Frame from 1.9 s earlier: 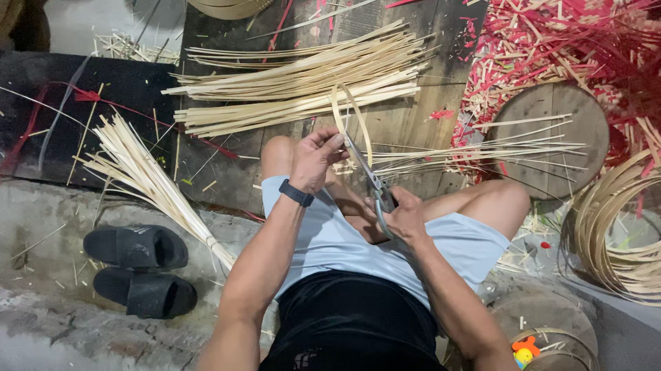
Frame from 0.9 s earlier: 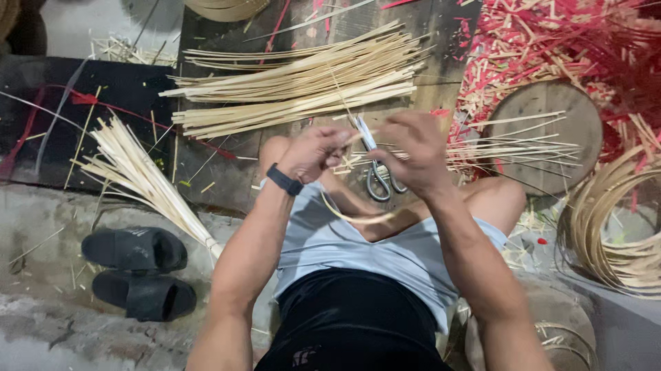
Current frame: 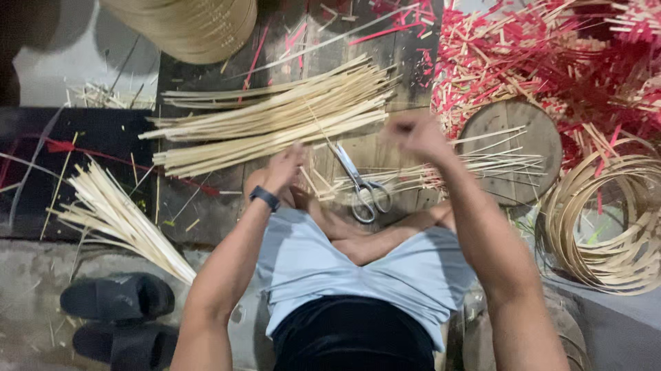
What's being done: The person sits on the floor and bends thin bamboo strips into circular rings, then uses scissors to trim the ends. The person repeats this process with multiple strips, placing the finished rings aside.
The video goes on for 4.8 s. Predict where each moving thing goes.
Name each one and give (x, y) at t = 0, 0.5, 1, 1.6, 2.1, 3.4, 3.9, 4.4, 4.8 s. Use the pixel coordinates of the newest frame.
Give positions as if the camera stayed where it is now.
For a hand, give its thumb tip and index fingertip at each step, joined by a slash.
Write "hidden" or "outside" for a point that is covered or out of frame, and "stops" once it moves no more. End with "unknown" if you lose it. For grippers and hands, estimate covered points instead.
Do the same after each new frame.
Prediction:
flat bamboo strip: hidden hidden (333, 130) (344, 153) (257, 199) (259, 203) (266, 203) (231, 161) (275, 154)
left hand: (300, 144)/(303, 155) (281, 149)/(281, 144) (280, 158)/(285, 145) (209, 203)/(209, 198) (153, 182)/(162, 172) (266, 183)/(267, 189) (271, 190)/(275, 197) (204, 174)/(216, 176) (272, 182)/(281, 183)
right hand: (395, 136)/(392, 124) (386, 143)/(383, 142) (389, 133)/(381, 133) (446, 113)/(451, 101) (325, 140)/(322, 147) (277, 188)/(270, 177) (284, 186)/(279, 180) (287, 189)/(287, 185) (299, 182)/(303, 181)

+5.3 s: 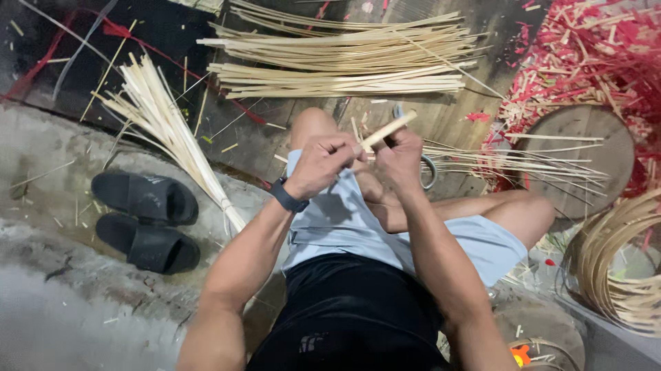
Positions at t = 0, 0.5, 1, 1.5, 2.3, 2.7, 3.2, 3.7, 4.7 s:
flat bamboo strip: (384, 132) (377, 116) (441, 152) (397, 121) (392, 127) (462, 189) (408, 110) (458, 136) (384, 174)
thin bamboo binding strip: (357, 134) (382, 117) hidden hidden hidden hidden hidden hidden hidden
left hand: (354, 148)/(363, 156) (377, 141)/(375, 144) (411, 177)/(416, 186) (391, 150)/(398, 146) (403, 153)/(410, 148) (434, 195)/(434, 203) (396, 133)/(400, 114) (399, 136)/(396, 131) (388, 137)/(394, 148)
right hand: (370, 134)/(369, 136) (384, 132)/(388, 124) (409, 133)/(401, 142) (401, 164)/(401, 154) (416, 157)/(414, 153) (436, 135)/(427, 146) (405, 142)/(401, 137) (396, 133)/(394, 128) (401, 150)/(404, 144)

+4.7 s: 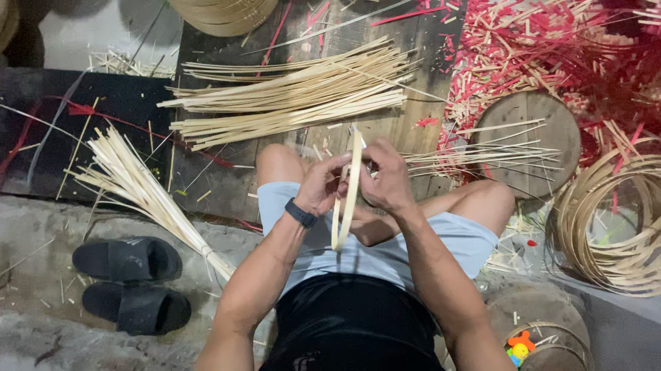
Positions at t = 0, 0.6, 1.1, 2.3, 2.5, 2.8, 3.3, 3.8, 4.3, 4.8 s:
metal scissors: (368, 168) (368, 168) (368, 168) (363, 195) (357, 195) (356, 194) (356, 160) stops
flat bamboo strip: (347, 190) (323, 157) (327, 168) (315, 129) (318, 129) (320, 131) (324, 161) (350, 202) (365, 212) (360, 156)
thin bamboo binding strip: hidden (314, 197) (303, 199) (381, 116) (382, 121) hidden hidden hidden hidden hidden
left hand: (345, 155)/(353, 164) (304, 162)/(301, 158) (292, 176)/(297, 168) (306, 149)/(308, 142) (313, 153)/(314, 147) (313, 154)/(315, 149) (264, 138)/(274, 137) (321, 141)/(335, 158) (336, 119)/(344, 160) (324, 119)/(322, 135)
right hand: (356, 165)/(357, 159) (313, 172)/(313, 183) (301, 224)/(317, 232) (359, 212)/(375, 203) (352, 209)/(369, 201) (353, 214)/(370, 204) (392, 166)/(395, 165) (338, 167)/(338, 152) (345, 163)/(343, 154) (411, 125)/(393, 137)

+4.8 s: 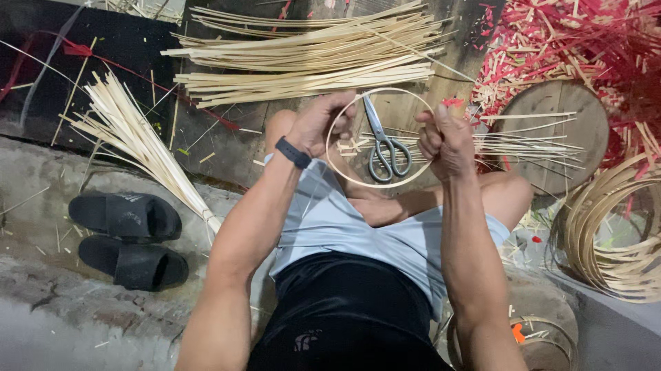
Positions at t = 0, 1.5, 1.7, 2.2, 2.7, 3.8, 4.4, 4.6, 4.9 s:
flat bamboo strip: (381, 137) (374, 96) (382, 80) (375, 67) (389, 85) (381, 94) (374, 102) (376, 142) hidden
left hand: (348, 93)/(343, 109) (310, 73)/(313, 111) (315, 78)/(319, 115) (315, 79)/(322, 115) (323, 71)/(322, 110) (316, 80)/(317, 119) (316, 91)/(321, 119) (296, 105)/(309, 113) (310, 119)/(307, 117)
right hand: (443, 109)/(420, 121) (438, 138)/(413, 154) (439, 138)/(410, 131) (399, 149)/(386, 147) (473, 108)/(442, 94) (460, 102)/(434, 110) (433, 105)/(422, 106) (430, 108)/(428, 107) outside

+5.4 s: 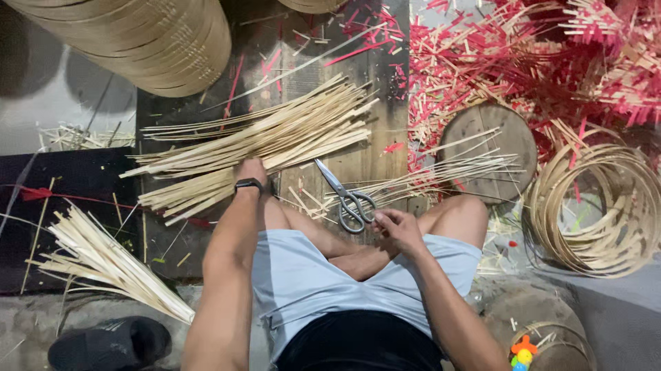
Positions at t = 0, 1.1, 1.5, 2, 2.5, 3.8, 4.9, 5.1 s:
flat bamboo strip: hidden (300, 208) (237, 244) (247, 245) (244, 247) (222, 227) (289, 179) (289, 182)
left hand: (261, 163)/(260, 161) (156, 280)/(156, 277) (116, 243)/(133, 237) (227, 216)/(232, 221) (249, 223)/(254, 226) (187, 247)/(201, 240) (285, 214)/(289, 208) (284, 216)/(289, 209)
right hand: (378, 214)/(372, 215) (409, 154)/(406, 144) (305, 179)/(308, 188) (278, 218)/(267, 212) (270, 230)/(251, 235) (315, 217)/(321, 214) (302, 211)/(301, 206) (302, 212)/(301, 209)

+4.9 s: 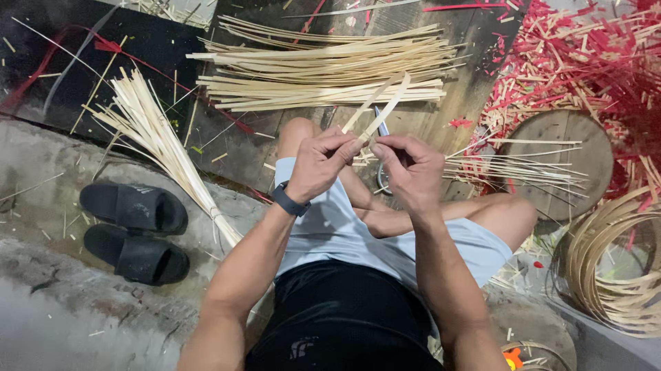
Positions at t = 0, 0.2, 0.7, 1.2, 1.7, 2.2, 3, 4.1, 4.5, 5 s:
flat bamboo strip: (376, 111) (374, 115) (401, 149) (376, 139) (425, 178) (397, 145) (400, 143) (427, 163) (368, 180) (357, 174)
thin bamboo binding strip: (370, 150) (368, 152) (378, 168) hidden hidden hidden hidden hidden hidden (387, 179)
left hand: (357, 146)/(362, 143) (355, 148)/(361, 144) (369, 166)/(375, 169) (364, 155)/(368, 155) (385, 184)/(392, 182) (370, 152)/(376, 158) (377, 156)/(383, 162) (389, 157)/(383, 142) (364, 151)/(368, 151) (374, 154)/(382, 152)
right hand: (378, 149)/(378, 142) (375, 150)/(376, 147) (378, 143)/(377, 141) (384, 164)/(380, 160) (374, 141)/(378, 156) (390, 175)/(385, 173) (396, 171)/(393, 173) (384, 148)/(380, 141) (374, 165)/(372, 157) (394, 147)/(398, 145)

